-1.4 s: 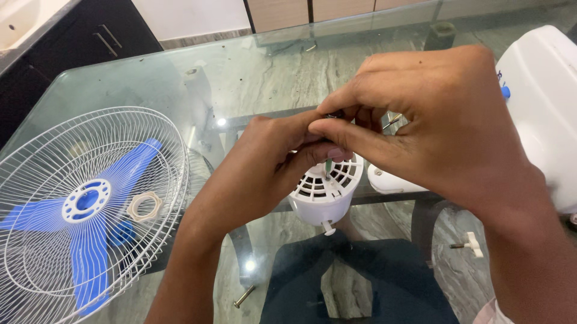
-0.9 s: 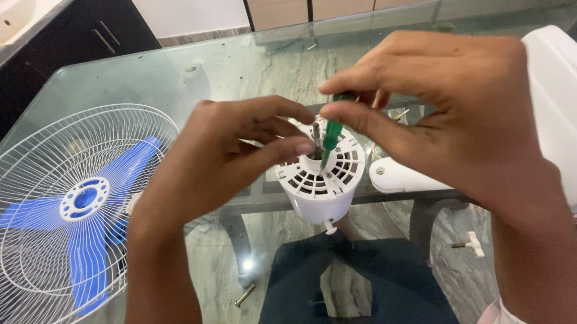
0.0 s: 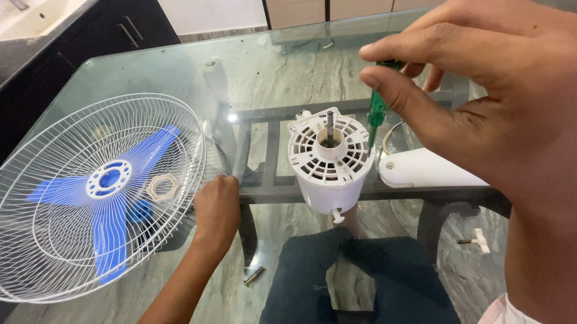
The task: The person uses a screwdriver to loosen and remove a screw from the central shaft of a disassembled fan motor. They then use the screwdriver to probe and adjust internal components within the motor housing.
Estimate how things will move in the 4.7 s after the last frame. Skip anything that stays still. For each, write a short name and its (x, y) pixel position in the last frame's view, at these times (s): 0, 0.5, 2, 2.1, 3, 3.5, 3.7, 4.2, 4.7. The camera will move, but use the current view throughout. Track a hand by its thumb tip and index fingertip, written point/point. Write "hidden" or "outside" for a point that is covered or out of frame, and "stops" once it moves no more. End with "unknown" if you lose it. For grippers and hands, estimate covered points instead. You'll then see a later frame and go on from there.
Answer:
green-handled screwdriver: (378, 106) (386, 104) (384, 105) (384, 105) (386, 104) (388, 103) (386, 109) (391, 100) hidden
left hand: (226, 194)/(230, 191) (276, 139)/(263, 162) (304, 160)/(309, 152) (305, 159)/(309, 153) (306, 163)/(308, 151) (304, 154)/(308, 144) (302, 140)/(302, 135) (296, 132)/(295, 135) (292, 115)/(298, 132)
right hand: (377, 76)/(379, 49) (386, 74)/(391, 49) (379, 71)/(382, 43) (384, 76)/(387, 48) (389, 71)/(392, 49) (390, 69)/(392, 45) (373, 87)/(384, 62) (376, 81)/(372, 66) (346, 105)/(374, 133)

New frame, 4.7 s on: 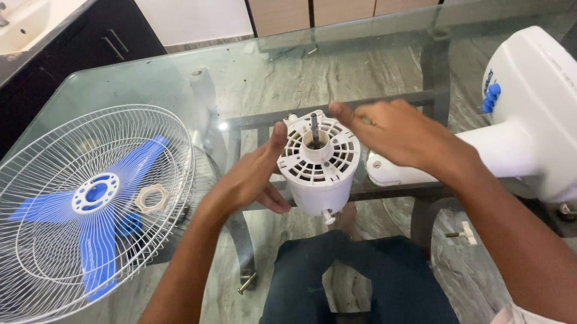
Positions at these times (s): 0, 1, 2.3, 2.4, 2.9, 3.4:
white fan motor housing: (319, 167) (300, 163) (318, 164) (317, 164) (305, 164) (325, 142)
left hand: (281, 123)/(288, 138) (240, 167)/(294, 151) (292, 181)/(289, 176) (295, 186)/(290, 170) (287, 201)/(286, 148) (291, 184)/(290, 142)
right hand: (332, 111)/(361, 137) (310, 175)/(300, 144) (317, 145)/(334, 144) (311, 152)/(333, 130) (308, 198)/(339, 84) (336, 128)/(348, 107)

